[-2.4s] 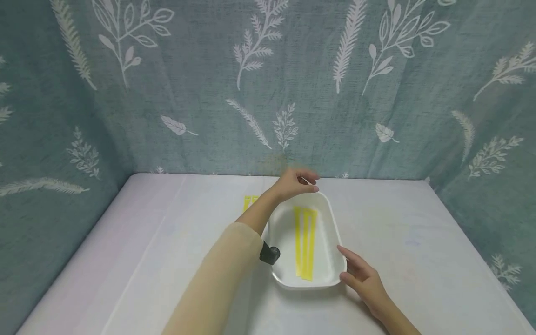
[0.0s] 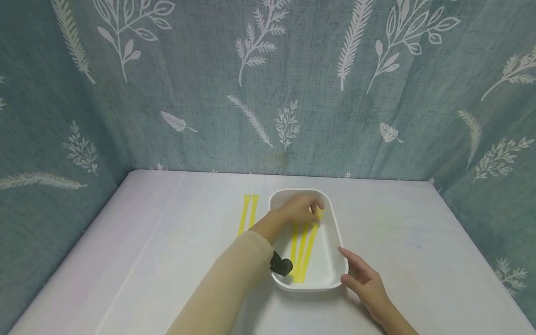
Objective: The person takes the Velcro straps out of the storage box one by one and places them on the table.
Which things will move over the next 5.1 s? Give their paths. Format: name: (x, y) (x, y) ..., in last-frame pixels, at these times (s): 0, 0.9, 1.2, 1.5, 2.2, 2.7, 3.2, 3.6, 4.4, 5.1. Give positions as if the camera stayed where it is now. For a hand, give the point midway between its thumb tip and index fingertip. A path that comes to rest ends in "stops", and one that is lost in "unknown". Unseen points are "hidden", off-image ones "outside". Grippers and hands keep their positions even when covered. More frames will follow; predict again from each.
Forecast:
yellow Velcro strap: (312, 245) (335, 220) (333, 223) (323, 219) (296, 227) (266, 224) (232, 216) (217, 225) (224, 224) (231, 223)
left hand: (313, 214) (330, 187) (329, 186) (320, 183) (293, 188) (255, 185) (219, 180) (205, 188) (220, 190) (227, 190)

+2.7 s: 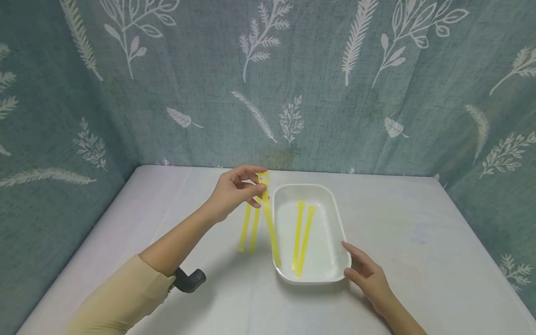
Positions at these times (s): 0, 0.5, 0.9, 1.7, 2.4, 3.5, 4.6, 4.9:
yellow Velcro strap: (270, 219) (237, 212) (222, 219) (230, 219) (236, 217) stops
left hand: (259, 181) (224, 176) (211, 184) (225, 185) (232, 186) (237, 188) stops

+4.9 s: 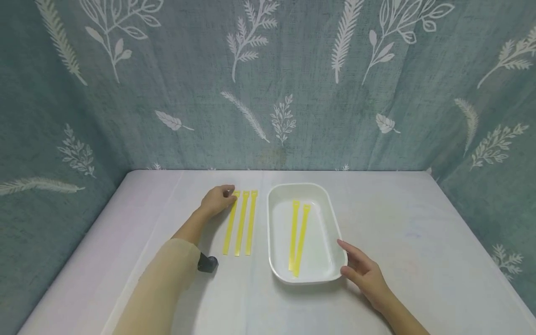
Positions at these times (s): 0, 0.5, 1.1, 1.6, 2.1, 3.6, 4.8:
left hand: (228, 191) (228, 186) (247, 186) (264, 195) (276, 194) (303, 197) (299, 210)

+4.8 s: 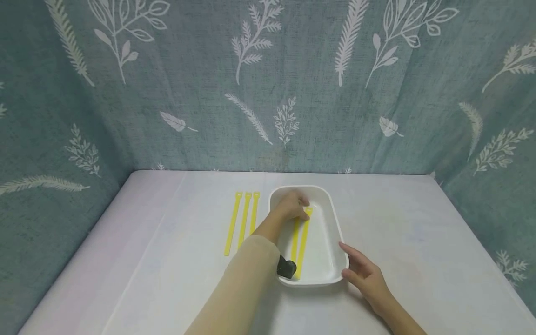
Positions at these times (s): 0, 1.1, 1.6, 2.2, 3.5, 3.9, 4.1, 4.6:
yellow Velcro strap: (303, 243) (302, 240) (308, 236) (309, 218) (292, 201) (269, 204) (253, 213) (231, 221)
left hand: (301, 212) (303, 215) (308, 202) (306, 183) (290, 163) (270, 169) (252, 180) (228, 194)

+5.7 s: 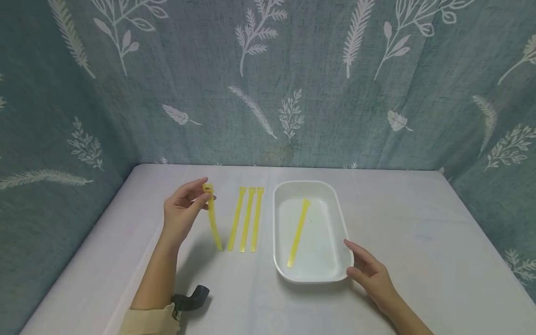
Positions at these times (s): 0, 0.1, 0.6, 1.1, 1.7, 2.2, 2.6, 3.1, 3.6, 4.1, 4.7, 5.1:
yellow Velcro strap: (212, 218) (214, 218) (214, 217) (220, 212) (226, 215) (228, 218) stops
left hand: (202, 188) (206, 189) (204, 183) (208, 177) (220, 180) (225, 183) (226, 187) (225, 187) (225, 186) (222, 181) (225, 176) (243, 181)

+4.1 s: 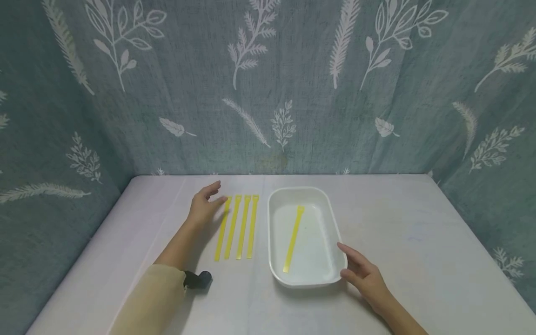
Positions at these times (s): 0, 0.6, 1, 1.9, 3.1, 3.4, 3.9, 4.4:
left hand: (217, 189) (220, 184) (238, 188) (274, 196) (303, 192) (300, 199) (298, 213) (302, 216)

